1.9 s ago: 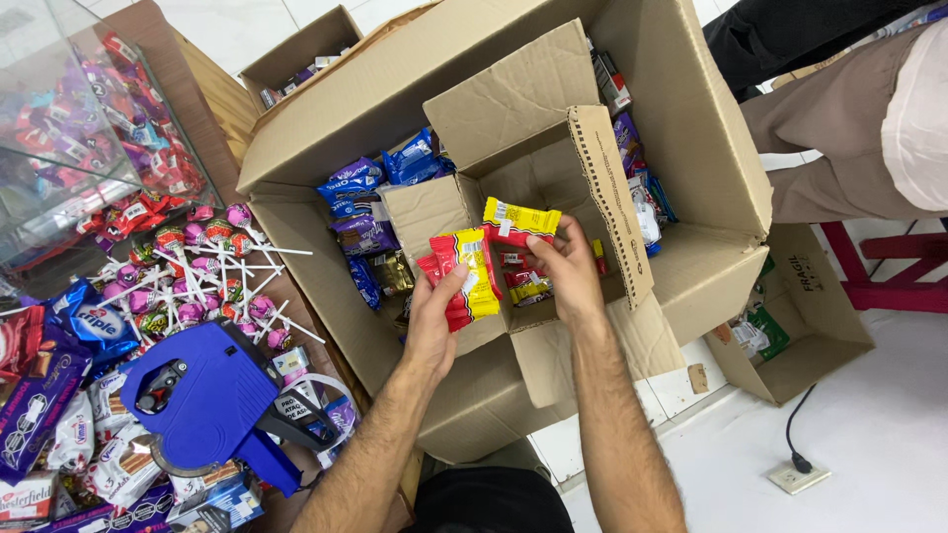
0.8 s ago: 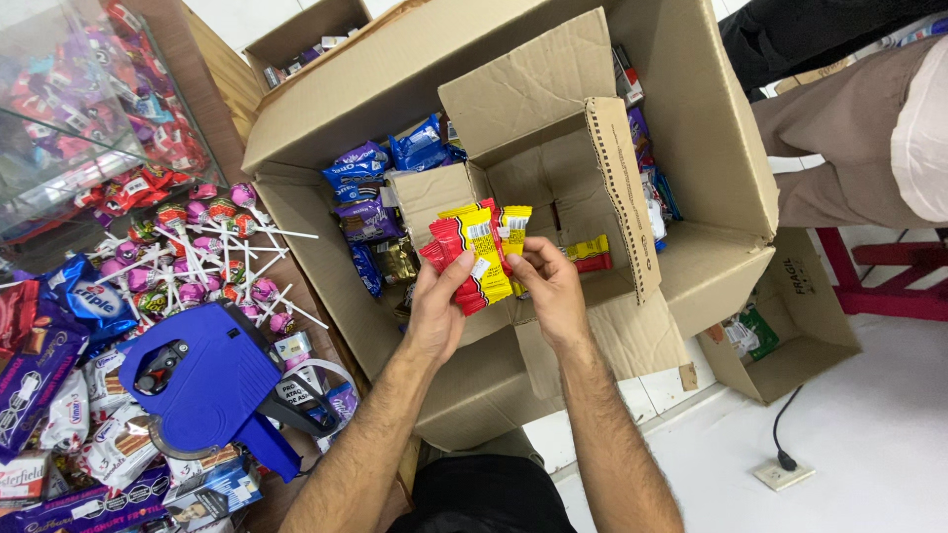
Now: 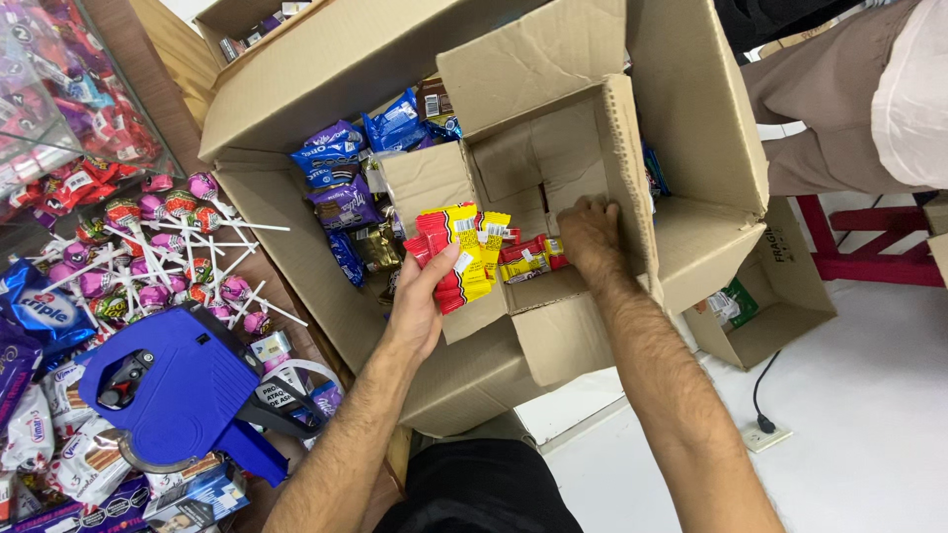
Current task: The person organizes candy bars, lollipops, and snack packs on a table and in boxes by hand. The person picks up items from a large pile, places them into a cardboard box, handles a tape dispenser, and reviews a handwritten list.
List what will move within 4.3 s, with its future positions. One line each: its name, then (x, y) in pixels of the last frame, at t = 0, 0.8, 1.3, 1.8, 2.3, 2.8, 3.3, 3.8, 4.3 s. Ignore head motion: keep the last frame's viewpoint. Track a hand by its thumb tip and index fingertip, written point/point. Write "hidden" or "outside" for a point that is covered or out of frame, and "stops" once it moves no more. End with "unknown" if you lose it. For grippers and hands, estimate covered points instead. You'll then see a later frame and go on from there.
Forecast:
bunch of red and yellow candy packets: (452, 256) (438, 257) (452, 263) (473, 271) (453, 267) (458, 270) (430, 313) (341, 386) (38, 519)
red and yellow candy packet: (557, 252) (530, 254) (535, 257) (512, 262) (490, 256) (497, 256) hidden hidden hidden
red and yellow candy packet: (521, 262) hidden hidden hidden (515, 256) (526, 225) (479, 261) (406, 312) (170, 373)
left hand: (458, 242)/(453, 227) (429, 241)/(438, 227) (440, 247)/(454, 231) (469, 251)/(477, 234) (446, 253)/(450, 242) (461, 254)/(460, 243) (428, 286)/(417, 242) (349, 400)/(309, 326) (13, 518)/(28, 429)
right hand: (573, 234)/(565, 229) (525, 264)/(533, 236) (526, 272)/(535, 261) (509, 257)/(522, 182) (528, 268)/(536, 240) (518, 253)/(529, 229) (479, 287)/(475, 237) (415, 307)/(410, 256) (120, 417)/(165, 337)

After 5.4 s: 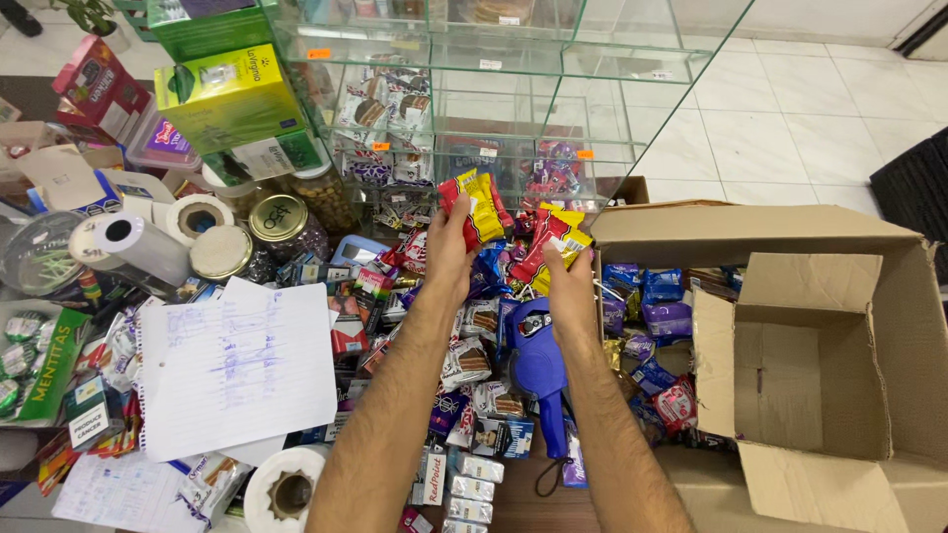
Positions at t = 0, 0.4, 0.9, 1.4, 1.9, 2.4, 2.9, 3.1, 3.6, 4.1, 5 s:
bunch of red and yellow candy packets: (474, 207) (494, 172) (502, 165) (500, 136) (494, 148) stops
red and yellow candy packet: (554, 246) (559, 255) (557, 258) (557, 260) (556, 235) (484, 188) (470, 175) (464, 178) (472, 164) (461, 168) (461, 168)
left hand: (466, 194)/(466, 203) (489, 160)/(485, 173) (498, 183)/(486, 176) (516, 180)/(507, 184) (536, 200)/(523, 204) (479, 192)/(474, 198) (466, 185)/(440, 180) (487, 197)/(483, 187) (495, 197)/(490, 177) (522, 214)/(523, 186) (474, 344)/(455, 308)
right hand: (542, 241)/(561, 234) (546, 247)/(560, 238) (547, 258)/(560, 244) (547, 262)/(558, 246) (557, 223)/(562, 219) (537, 233)/(539, 217) (536, 265)/(535, 246) (532, 272)/(530, 253) (534, 283)/(533, 262) (543, 289)/(539, 268) (465, 344)/(451, 321)

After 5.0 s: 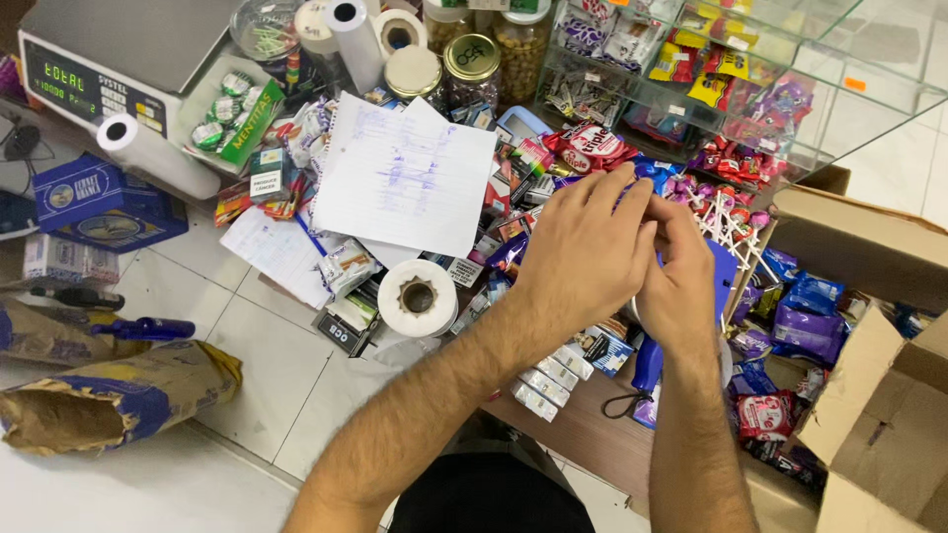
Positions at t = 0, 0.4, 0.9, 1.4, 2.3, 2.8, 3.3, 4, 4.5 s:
handwritten list sheet: (404, 175) (404, 175) (402, 170) (423, 193) (413, 201) (413, 201) (413, 201) (413, 201) hidden
left hand: (651, 225)/(648, 181) (535, 258)/(534, 216) (386, 203)/(383, 172) (345, 195)/(349, 166) (354, 180)/(349, 149) (443, 252)/(450, 227) (570, 403)/(582, 402) (664, 474)/(678, 465) (846, 465)/(837, 423)
right hand: (638, 223)/(632, 195) (542, 260)/(541, 227) (470, 225)/(481, 199) (470, 223)/(480, 213) (488, 225)/(496, 210) (613, 313)/(619, 303) (658, 428)/(655, 421) (746, 468)/(750, 454) outside

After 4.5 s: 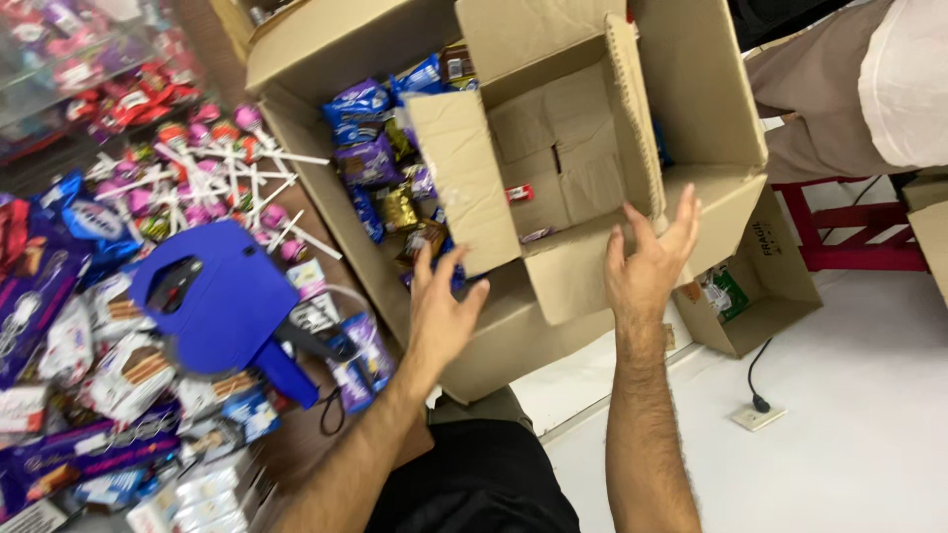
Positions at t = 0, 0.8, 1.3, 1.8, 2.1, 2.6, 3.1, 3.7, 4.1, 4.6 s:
small open cardboard box: (555, 160) (666, 114) (667, 119) (553, 142) (439, 154) (407, 165) (414, 148) (403, 149) (448, 153) (603, 99)
left hand: (486, 285)/(463, 247) (582, 241)/(593, 190) (607, 270)/(638, 220) (484, 263)/(483, 204) (397, 270)/(380, 217) (402, 272)/(383, 228) (468, 262)/(461, 280) (452, 260)/(484, 229) (513, 268)/(531, 255) (603, 218)/(607, 205)
right hand: (619, 226)/(626, 209) (769, 181)/(784, 155) (759, 187)/(771, 166) (659, 194)/(674, 167) (541, 212)/(546, 183) (500, 237)/(516, 203) (504, 270)/(494, 273) (621, 169)/(645, 135) (599, 180)/(620, 155) (676, 130)/(706, 85)

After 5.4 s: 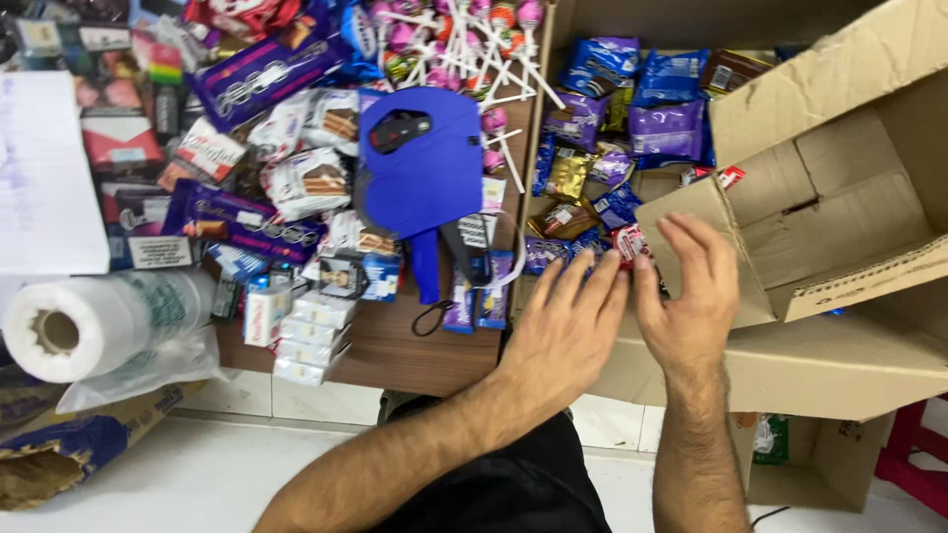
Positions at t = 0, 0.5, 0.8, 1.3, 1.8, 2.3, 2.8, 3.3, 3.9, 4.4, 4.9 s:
small purple chocolate bar: (459, 303) (456, 299) (463, 300) (458, 296) (450, 319) (420, 339) (373, 288) (277, 162) outside outside outside
small purple chocolate bar: (495, 292) (490, 295) (502, 299) (502, 317) (488, 341) (473, 324) (369, 298) (258, 171) outside outside outside
left hand: (606, 314)/(625, 273) (463, 369)/(466, 333) (440, 365)/(453, 329) (466, 343)/(459, 320) (445, 353)/(431, 323) (419, 361)/(407, 355) (337, 315)/(352, 292) (259, 209)/(278, 167) outside outside outside
right hand: (643, 257)/(658, 222) (483, 312)/(517, 283) (494, 314)/(518, 295) (509, 335)/(516, 324) (488, 358)/(506, 324) (474, 339)/(484, 315) (410, 306)/(416, 273) (294, 226)/(320, 162) (372, 233)/(388, 197) (385, 233)/(399, 202) (384, 242)/(397, 213)

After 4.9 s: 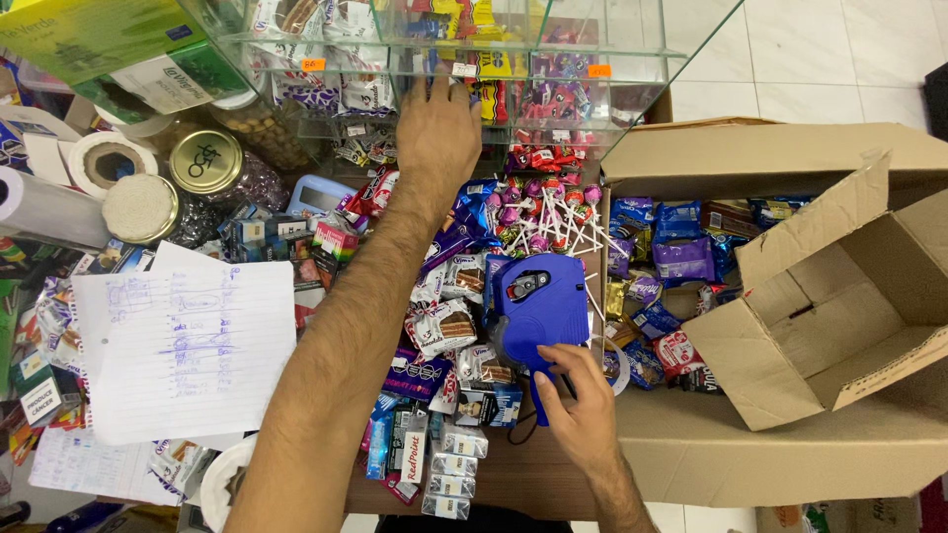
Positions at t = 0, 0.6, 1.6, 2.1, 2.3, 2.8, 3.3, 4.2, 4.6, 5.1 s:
blue price label gun: (541, 311) (542, 314) (577, 311) (573, 313) (566, 319) (566, 321) (559, 319) (536, 304) (516, 310) (526, 309)
small purple chocolate bar: (432, 67) (418, 94) stops
small purple chocolate bar: (446, 67) (440, 103) (440, 103) (440, 103) (440, 103) hidden hidden hidden hidden hidden
small purple chocolate bar: (495, 281) (495, 281) (499, 269) (469, 204) (460, 149) (440, 89) (440, 97) stops
left hand: (482, 103)/(458, 83) (487, 155)/(471, 139) (496, 301)/(478, 283) (477, 238)/(470, 228) (465, 174)/(449, 164) (460, 136)/(452, 103) (508, 240)/(504, 205) (449, 436)/(442, 388) (422, 449)/(417, 395) (419, 439)/(413, 387)
right hand: (539, 375)/(541, 349) (542, 365)/(566, 327) (568, 384)/(606, 319) (563, 385)/(609, 317) (560, 393)/(603, 320) (567, 389)/(600, 328) (550, 392)/(594, 321) (533, 377)/(559, 324) (518, 377)/(540, 323) (524, 380)/(549, 326)

